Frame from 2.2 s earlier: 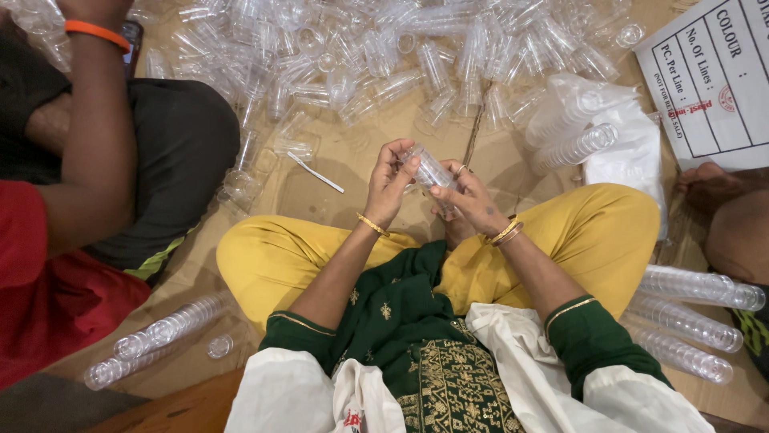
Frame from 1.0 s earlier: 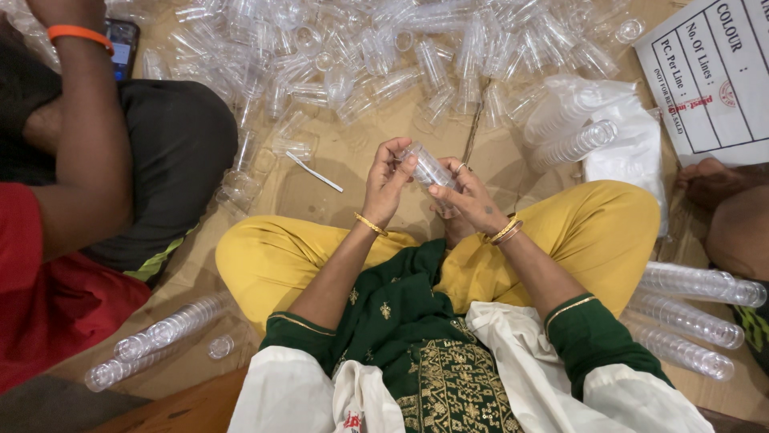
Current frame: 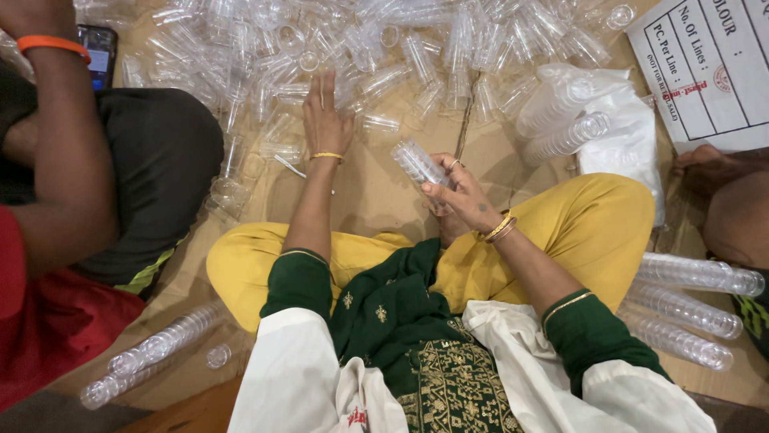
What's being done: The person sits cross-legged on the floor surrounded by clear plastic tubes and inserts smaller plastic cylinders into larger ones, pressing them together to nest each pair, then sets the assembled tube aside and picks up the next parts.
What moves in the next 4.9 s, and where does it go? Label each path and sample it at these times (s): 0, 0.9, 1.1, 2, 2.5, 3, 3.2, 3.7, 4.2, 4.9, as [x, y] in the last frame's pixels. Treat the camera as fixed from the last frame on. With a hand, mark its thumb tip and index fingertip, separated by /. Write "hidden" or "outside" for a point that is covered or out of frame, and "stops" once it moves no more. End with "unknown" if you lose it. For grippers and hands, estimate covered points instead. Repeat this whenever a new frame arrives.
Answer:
stack of clear plastic cups: [422, 168] [423, 162] [424, 160] [454, 154] [482, 154] [493, 157] [493, 159] [480, 164] [474, 172] [478, 151]
short stack of clear plastic cups: [375, 87] [361, 126] [361, 125] [407, 151] [423, 147] [431, 148] [432, 149] [426, 157] [413, 152] [382, 143]
single clear plastic cup: hidden [392, 170] [413, 193] [413, 193] [413, 193] [420, 186] [423, 184] [372, 135] hidden hidden
left hand: [351, 112]/[327, 68] [372, 139]/[362, 106] [371, 138]/[358, 107] [407, 165]/[397, 118] [413, 159]/[409, 124] [425, 203]/[422, 164] [422, 200]/[421, 159] [387, 142]/[353, 104] [399, 165]/[386, 109] [385, 162]/[375, 113]
right hand: [425, 186]/[423, 167] [426, 181]/[427, 161] [427, 180]/[426, 160] [469, 155]/[442, 153] [511, 155]/[461, 149] [522, 157]/[467, 146] [521, 166]/[467, 151] [509, 167]/[459, 157] [501, 181]/[450, 168] [496, 156]/[459, 139]

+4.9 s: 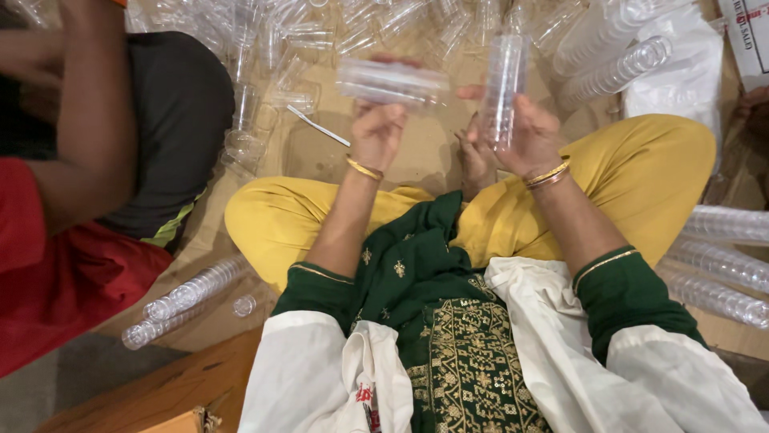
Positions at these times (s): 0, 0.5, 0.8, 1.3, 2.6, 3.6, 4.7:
stack of clear plastic cups: [503, 93] [444, 101] [430, 92] [409, 85] [423, 78] [448, 97] [695, 342]
short stack of clear plastic cups: [392, 84] [370, 82] [348, 79] [360, 72] hidden hidden hidden
left hand: [399, 109]/[388, 52] [385, 114]/[367, 52] [369, 106]/[346, 47] [390, 106]/[372, 41] [449, 125]/[435, 80] [464, 124]/[439, 76] [424, 108]/[408, 78]
right hand: [524, 97]/[483, 80] [456, 147]/[479, 71] [460, 135]/[486, 77] [480, 108]/[486, 72] [469, 126]/[473, 70] [453, 133]/[456, 88] [666, 336]/[713, 357]

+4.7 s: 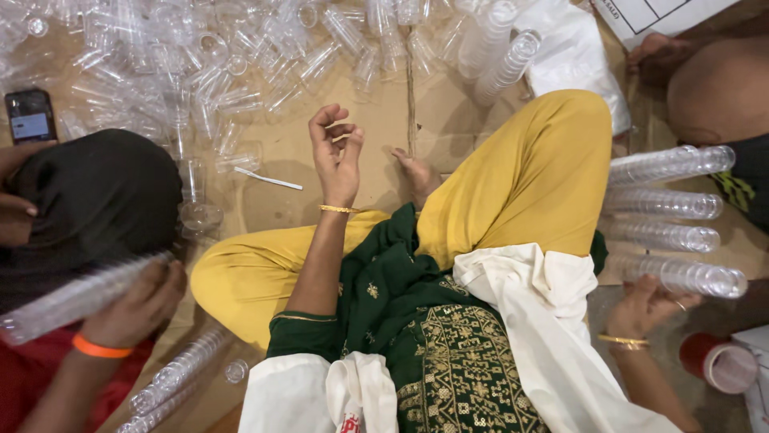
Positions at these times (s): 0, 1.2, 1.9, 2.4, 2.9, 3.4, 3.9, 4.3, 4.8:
stack of clear plastic cups: [679, 277] [679, 261] hidden hidden hidden hidden hidden hidden hidden
tall stack of clear plastic cups: [84, 298] [84, 298] [84, 298] [174, 265] [185, 274] [183, 270] [203, 255] [215, 209] [393, 176]
left hand: [358, 132]/[336, 109] [358, 123]/[333, 100] [235, 183]/[200, 181] [187, 244]/[159, 258] [200, 252]/[165, 263] [203, 247]/[161, 266] [230, 235]/[186, 264] [273, 193]/[261, 190] [405, 196]/[378, 158]
right hand: [651, 279]/[700, 286] [621, 264]/[659, 263] [427, 193]/[429, 183] [428, 203]/[429, 193] [437, 188]/[438, 182] [446, 175]/[447, 168] [439, 177]/[439, 170] [406, 193]/[402, 133] [398, 200]/[384, 152]

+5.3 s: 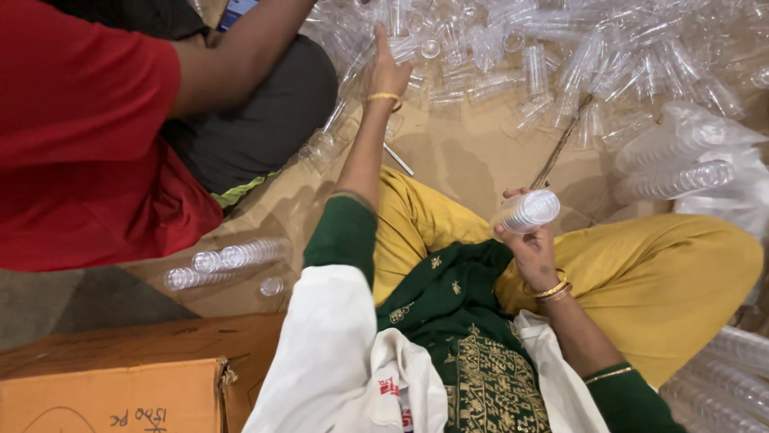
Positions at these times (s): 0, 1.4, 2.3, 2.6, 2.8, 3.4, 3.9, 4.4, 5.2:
tall stack of clear plastic cups: [526, 213] [553, 216] [551, 217] [553, 219] [563, 222] [563, 222] [557, 219] [557, 220] [577, 228]
tall stack of clear plastic cups: [251, 254] [251, 254] [251, 254] [251, 254] [251, 254] hidden hidden [264, 244] [283, 219]
left hand: [414, 59]/[372, 10] [478, 151]/[464, 154] [341, 173]/[327, 189] [441, 314]/[414, 240] [507, 353]/[467, 296] [252, 197]/[195, 187] [266, 229]/[224, 218] [277, 224]/[231, 235] [307, 206]/[269, 204]
right hand: [496, 227]/[519, 192] [517, 225]/[550, 191] [516, 226]/[549, 189] [518, 227]/[554, 192] [524, 229]/[563, 194] [521, 230]/[559, 195] [518, 227]/[556, 192] [518, 228]/[555, 194] [535, 231]/[580, 197]

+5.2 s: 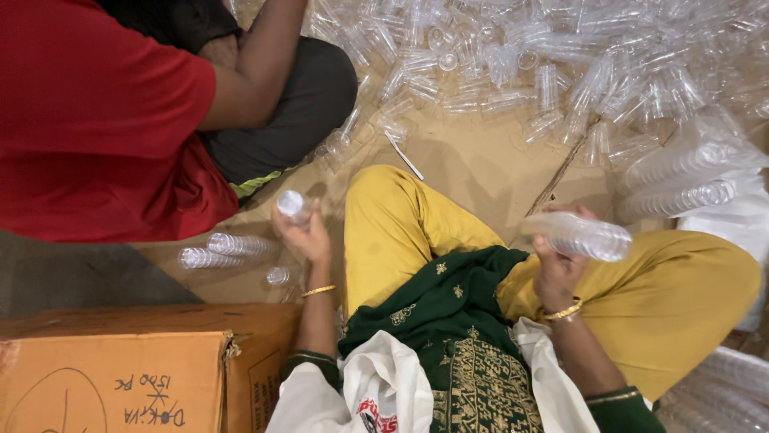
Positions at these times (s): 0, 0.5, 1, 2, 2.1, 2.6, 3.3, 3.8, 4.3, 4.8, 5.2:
tall stack of clear plastic cups: [577, 236] [730, 383] outside outside outside [715, 388] [737, 365] [731, 364] stops
tall stack of clear plastic cups: [294, 209] [510, 191] outside [633, 196] [635, 199] [639, 211] [641, 211] [650, 209] stops
tall stack of clear plastic cups: [240, 245] [240, 245] [240, 245] [240, 245] [240, 245] [240, 245] [240, 245] [240, 245] [240, 245] [235, 251] [246, 230]
left hand: [317, 201]/[281, 195] [541, 219]/[531, 172] outside/[759, 404] [603, 220]/[622, 181] [605, 220]/[625, 185] [618, 225]/[638, 185] [620, 226]/[627, 178] [472, 190]/[461, 157] [271, 239]/[234, 263] [246, 227]/[208, 263] [260, 219]/[220, 240]
right hand: [536, 237]/[581, 207] [693, 379]/[748, 374] outside [638, 412]/[689, 426] [635, 406]/[687, 417] [646, 362]/[677, 355] [640, 330]/[665, 320] [655, 415]/[675, 414] [655, 386]/[682, 388] [650, 380]/[677, 383] [645, 378]/[676, 380]

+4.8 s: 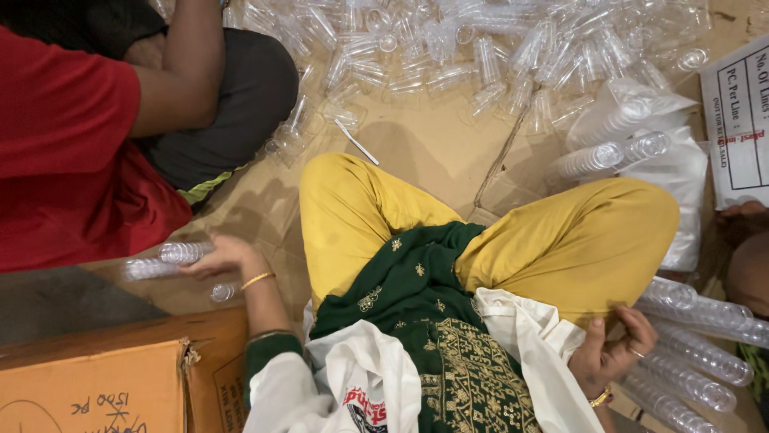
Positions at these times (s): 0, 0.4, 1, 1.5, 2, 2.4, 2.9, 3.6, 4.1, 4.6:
tall stack of clear plastic cups: [192, 254] [201, 230] [448, 196] [503, 230] [493, 230] [481, 232] [471, 234] [490, 251] [598, 365] outside
tall stack of clear plastic cups: [161, 268] [161, 268] [161, 268] [161, 268] [161, 268] [141, 256] [130, 266] [109, 247] [464, 191] [528, 186]
left hand: [203, 228]/[166, 269] [217, 219]/[177, 245] [447, 205]/[432, 162] [382, 193]/[349, 162] [147, 241]/[119, 265] [150, 243]/[121, 273] [156, 248]/[126, 282] [189, 218]/[149, 253] [465, 238]/[442, 197] [512, 225]/[500, 176]
right hand: [599, 320]/[622, 318] [596, 319]/[621, 316] [488, 258]/[529, 212] [473, 242]/[496, 203] [467, 242]/[488, 206] [456, 244]/[477, 210] [448, 244]/[467, 210] [460, 257]/[484, 223] [544, 346]/[596, 320] outside

